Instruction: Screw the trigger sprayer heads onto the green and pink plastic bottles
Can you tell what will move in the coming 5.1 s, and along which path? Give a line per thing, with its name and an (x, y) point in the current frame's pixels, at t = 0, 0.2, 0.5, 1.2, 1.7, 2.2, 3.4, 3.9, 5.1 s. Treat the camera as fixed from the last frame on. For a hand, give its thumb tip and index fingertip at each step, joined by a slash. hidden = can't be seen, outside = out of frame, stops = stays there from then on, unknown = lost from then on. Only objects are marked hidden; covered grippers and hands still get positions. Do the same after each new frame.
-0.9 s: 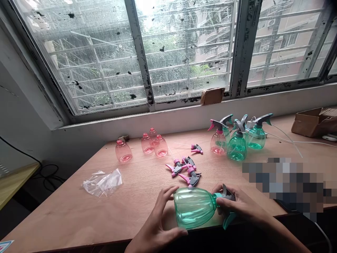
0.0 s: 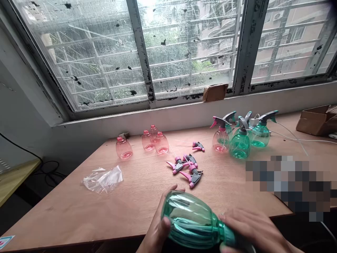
green spray bottle with grey trigger head: (196, 221) (194, 225) (191, 221) (206, 202) (221, 158) (220, 148) stops
clear pink plastic bottle: (162, 144) (162, 144) (162, 144) (162, 144) (162, 144) (162, 144) (173, 164) (177, 194) (179, 197)
pink and grey trigger sprayer head: (194, 179) (194, 179) (194, 179) (194, 179) (194, 179) (194, 179) (199, 183) hidden (268, 185)
left hand: (162, 224)/(177, 188) (173, 213)/(172, 191) (178, 224)/(171, 191) (179, 196)/(189, 184) (201, 216)/(200, 199) (203, 223)/(210, 224) (178, 172)/(172, 155) (177, 200)/(167, 179) (169, 192)/(172, 186)
right hand: outside/(218, 226) outside/(219, 222) (223, 218)/(213, 216) (219, 223)/(212, 189) (221, 149)/(221, 148) (220, 147)/(228, 132) (195, 192)/(194, 180) (214, 176)/(218, 176) (223, 177)/(216, 179)

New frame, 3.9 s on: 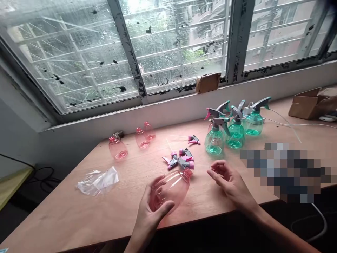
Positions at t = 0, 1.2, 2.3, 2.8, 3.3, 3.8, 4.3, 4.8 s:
clear pink plastic bottle: (171, 192) (174, 195) (163, 191) (164, 188) (169, 192) (169, 195) (165, 191) (175, 197)
pink and grey trigger sprayer head: hidden (259, 175) (189, 144) (201, 157) (201, 155) (204, 156) (192, 166) (214, 180)
left hand: (171, 198)/(161, 178) (162, 191)/(166, 184) (142, 184)/(166, 182) (149, 190)/(154, 177) (149, 198)/(160, 180) (155, 204)/(158, 181) (145, 191)/(158, 178) (160, 198)/(165, 182)
right hand: (208, 170)/(211, 169) (216, 171)/(209, 173) (171, 146)/(154, 167) (177, 160)/(166, 165) (191, 157)/(165, 161) (192, 158)/(179, 161) (166, 169)/(166, 170) (195, 182)/(197, 167)

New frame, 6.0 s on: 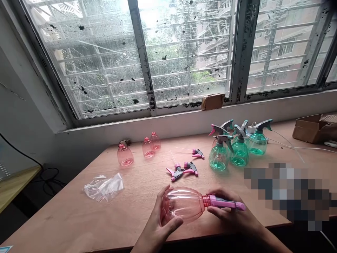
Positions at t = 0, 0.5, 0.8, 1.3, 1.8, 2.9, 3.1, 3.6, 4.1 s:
clear pink plastic bottle: (185, 205) (188, 207) (189, 211) (190, 207) (190, 211) stops
pink and grey trigger sprayer head: (224, 203) (225, 198) (224, 196) (225, 195) (225, 195) (225, 196) (226, 195) (226, 197) (225, 198)
left hand: (179, 216)/(169, 186) (175, 212)/(171, 186) (187, 244)/(172, 187) (184, 224)/(173, 188) (175, 213)/(172, 187) (170, 210)/(174, 190) (180, 227)/(174, 189) (173, 216)/(175, 191) (171, 211)/(174, 189)
right hand: (207, 208)/(208, 200) (209, 203)/(205, 194) (210, 202)/(205, 191) (209, 199)/(204, 191) (209, 200)/(207, 199) (210, 200)/(206, 196) (211, 199)/(210, 203) (211, 201)/(205, 192) (210, 203)/(206, 195)

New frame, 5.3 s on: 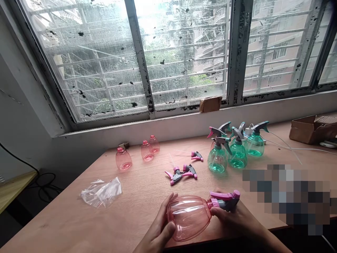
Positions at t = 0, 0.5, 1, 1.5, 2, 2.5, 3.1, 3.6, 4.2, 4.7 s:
left hand: (173, 222)/(173, 194) (179, 242)/(174, 195) (182, 236)/(174, 193) (168, 211)/(171, 191) (181, 240)/(174, 194) (183, 247)/(174, 193) (181, 241)/(174, 194) (176, 224)/(176, 195) (178, 223)/(174, 194) (173, 219)/(173, 194)
right hand: (209, 207)/(210, 204) (209, 207)/(212, 207) (207, 208)/(210, 207) (207, 211)/(210, 209) (209, 207)/(214, 216) (210, 206)/(215, 217) (210, 205)/(216, 219) (209, 204)/(214, 213) (209, 204)/(214, 213) (210, 207)/(215, 217)

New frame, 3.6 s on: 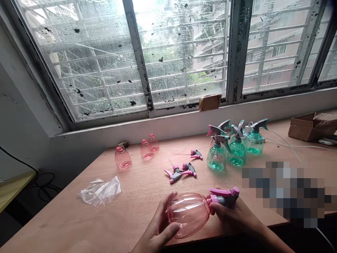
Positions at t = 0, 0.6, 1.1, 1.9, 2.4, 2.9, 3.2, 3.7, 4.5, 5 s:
pink and grey trigger sprayer head: (225, 197) (225, 198) (223, 198) (224, 197) (224, 199) (223, 198) (224, 200) (224, 201) (223, 201) (219, 190)
left hand: (176, 223)/(175, 193) (177, 221)/(173, 192) (172, 217)/(172, 193) (178, 226)/(173, 192) (169, 212)/(172, 192) (179, 231)/(172, 191) (173, 221)/(174, 194) (169, 218)/(174, 193) (179, 240)/(173, 195) (186, 239)/(175, 200)
right hand: (208, 202)/(213, 211) (209, 202)/(214, 211) (209, 205)/(214, 215) (209, 202)/(214, 214) (208, 204)/(214, 216) (208, 205)/(213, 215) (209, 208)/(213, 214) (209, 210)/(212, 212) (209, 209)/(207, 201) (207, 194)/(209, 206)

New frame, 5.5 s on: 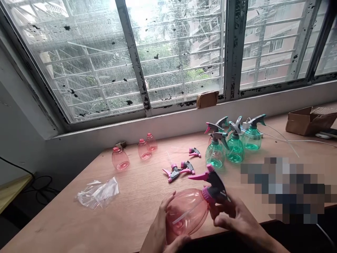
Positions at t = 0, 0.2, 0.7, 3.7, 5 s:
clear pink plastic bottle: (188, 212) (194, 217) (209, 189) (219, 163) (219, 163)
pink and grey trigger sprayer head: (214, 185) (212, 186) (206, 161) (218, 141) (218, 141)
clear pink plastic bottle: (144, 150) (144, 150) (144, 150) (144, 145) (161, 201)
pink and grey trigger sprayer head: (187, 167) (187, 167) (187, 167) (208, 174) (235, 176)
left hand: (185, 236)/(173, 197) (192, 249)/(180, 199) outside/(194, 213) (146, 147)/(144, 144) (146, 192)/(159, 195)
right hand: (213, 213)/(206, 195) (206, 240)/(197, 196) (211, 195)/(213, 175) (202, 177)/(206, 179) (235, 179)/(234, 186)

